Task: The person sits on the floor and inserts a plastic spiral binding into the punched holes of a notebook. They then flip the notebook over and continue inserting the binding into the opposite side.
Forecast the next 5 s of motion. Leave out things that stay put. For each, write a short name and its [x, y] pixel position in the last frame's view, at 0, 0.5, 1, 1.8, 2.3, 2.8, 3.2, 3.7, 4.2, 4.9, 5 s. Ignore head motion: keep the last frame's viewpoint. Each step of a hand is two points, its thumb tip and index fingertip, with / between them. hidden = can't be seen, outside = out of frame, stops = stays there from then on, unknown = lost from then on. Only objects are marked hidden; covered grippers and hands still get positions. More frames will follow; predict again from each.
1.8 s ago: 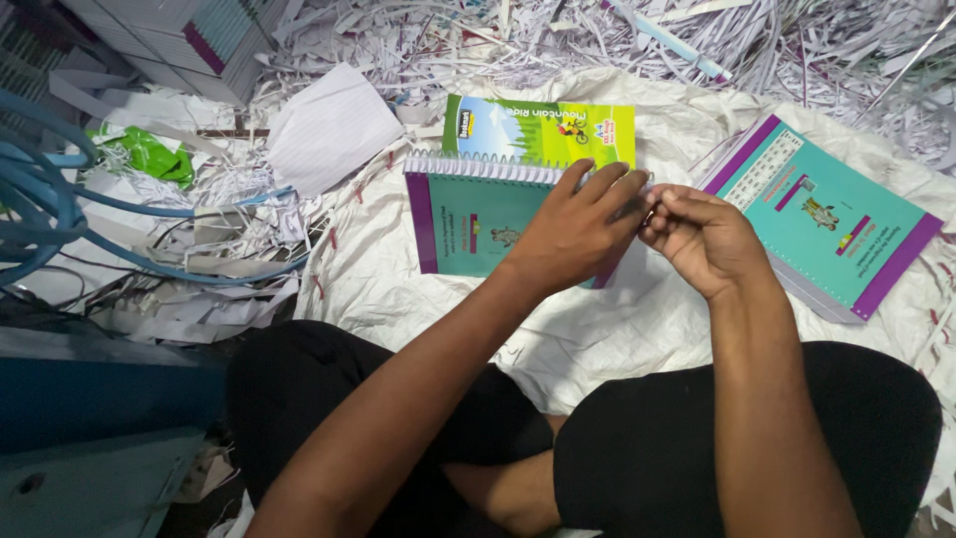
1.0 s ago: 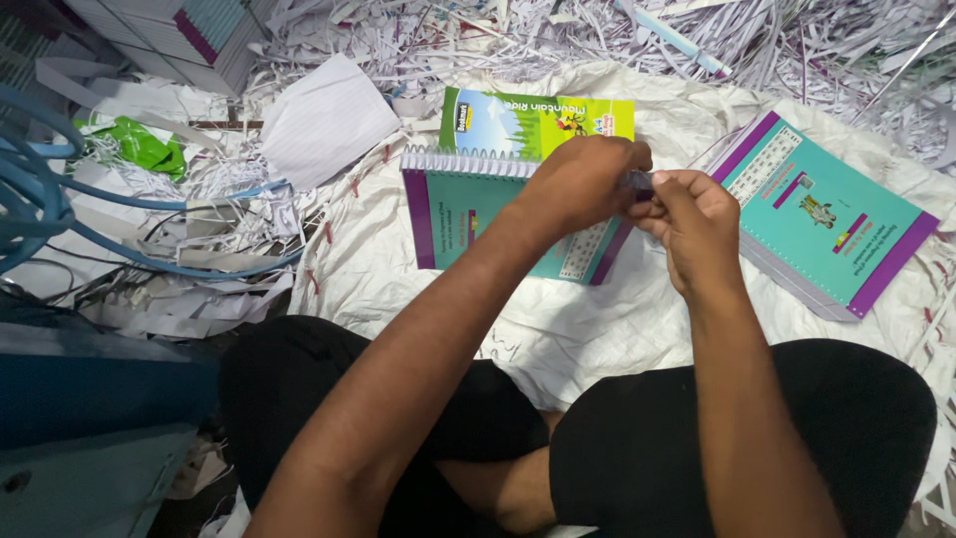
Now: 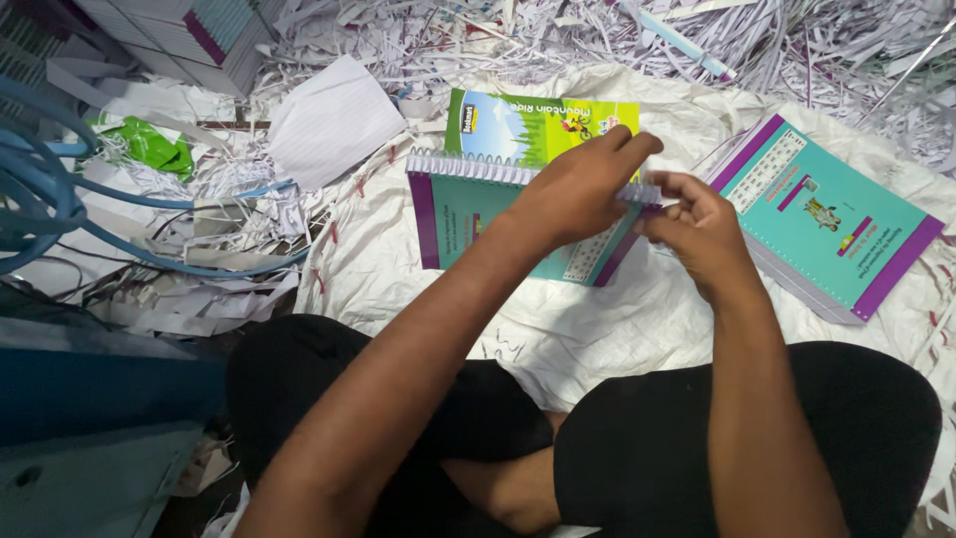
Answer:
left hand: [625, 205]/[655, 149] [628, 209]/[633, 172] [620, 208]/[624, 167] [537, 189]/[551, 132] [462, 175]/[442, 92] [429, 209]/[427, 182] [427, 216]/[426, 189] [427, 215]/[421, 182] [424, 211]/[417, 189] stops
right hand: [650, 222]/[648, 180] [639, 229]/[641, 201] [636, 230]/[640, 205] [642, 229]/[644, 204] [640, 229]/[644, 203] [649, 194]/[646, 141] [440, 217]/[449, 155] [429, 208]/[434, 158] [417, 202]/[417, 162] [411, 215]/[416, 170] [411, 209]/[410, 174]

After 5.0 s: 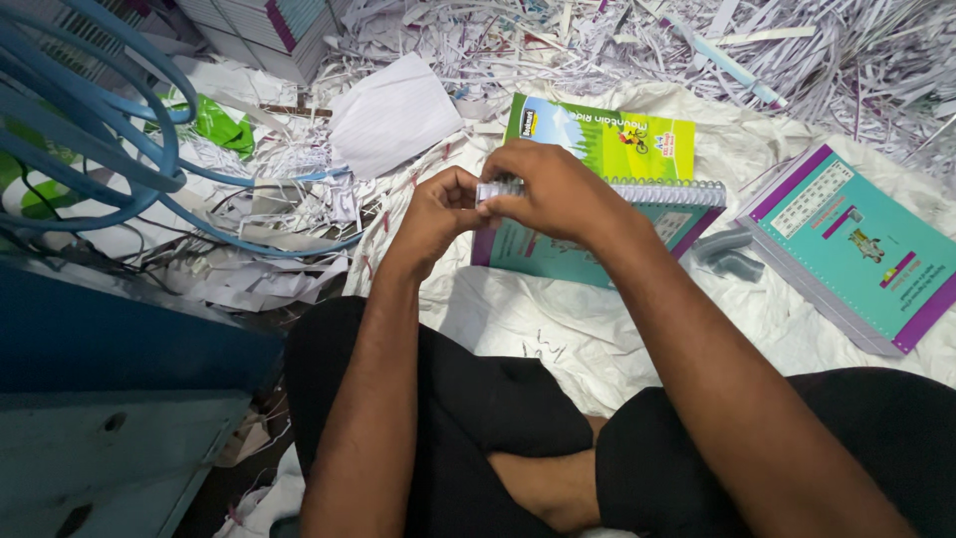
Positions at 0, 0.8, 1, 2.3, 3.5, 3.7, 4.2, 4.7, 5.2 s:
teal and purple spiral-bound notebook: [590, 233] [588, 236] [588, 236] [578, 237] [595, 238] [605, 242] [656, 196] [636, 216] [649, 258]
left hand: [487, 212]/[483, 196] [490, 223]/[483, 196] [489, 224]/[484, 196] [490, 223]/[484, 192] [602, 222]/[605, 202] [608, 225]/[608, 200] [688, 154]/[651, 133] [655, 125]/[670, 64] [622, 222]/[652, 194]
right hand: [488, 209]/[488, 176] [505, 212]/[508, 176] [517, 219]/[523, 173] [611, 224]/[610, 184] [650, 241]/[684, 167] [776, 195]/[839, 167] [744, 199]/[665, 200] [647, 224]/[628, 212] [598, 280]/[583, 283]

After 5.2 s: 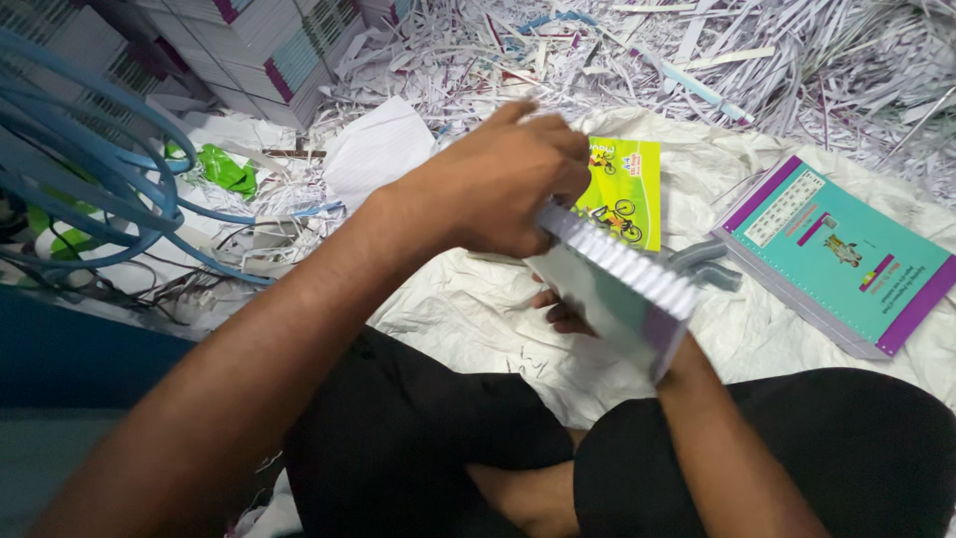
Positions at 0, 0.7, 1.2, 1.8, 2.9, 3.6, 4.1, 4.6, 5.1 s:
teal and purple spiral-bound notebook: [597, 269] [535, 257] [536, 253] [533, 251] [531, 250] [534, 247] stops
left hand: [543, 234]/[565, 207] [546, 245]/[550, 227] [559, 243]/[562, 218] [638, 235]/[643, 212] [647, 229]/[641, 201] [654, 212]/[637, 205] [664, 212]/[652, 195] [646, 219]/[639, 214] [646, 205]/[636, 202]
right hand: [566, 295]/[556, 299] [699, 217]/[672, 212] [663, 227]/[654, 222] [659, 233]/[651, 225] [654, 228]/[650, 228] [662, 231]/[661, 231] [671, 215]/[655, 218] [663, 221]/[653, 216] [656, 220]/[651, 214]

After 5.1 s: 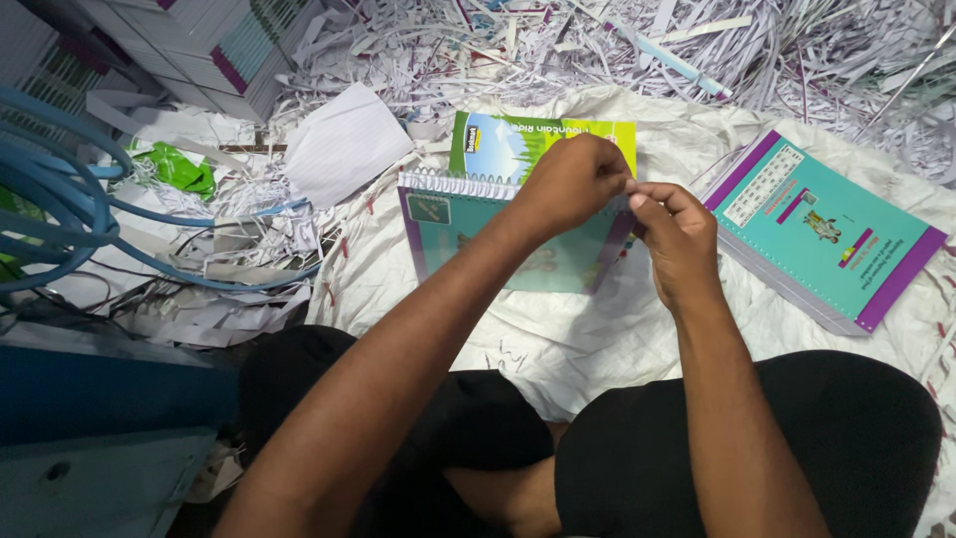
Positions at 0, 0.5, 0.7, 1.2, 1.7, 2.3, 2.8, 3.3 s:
left hand: [628, 185]/[617, 181] [628, 187]/[624, 186] [625, 187]/[628, 186] [630, 186]/[632, 182] [622, 209]/[624, 196] [616, 208]/[631, 185] [614, 215]/[625, 188] [611, 214]/[622, 165]
right hand: [640, 200]/[633, 193] [637, 201]/[639, 202] [637, 202]/[638, 204] [640, 193]/[637, 197] [650, 204]/[638, 189] [656, 189]/[647, 191] [648, 193]/[650, 200] [641, 199]/[635, 175]

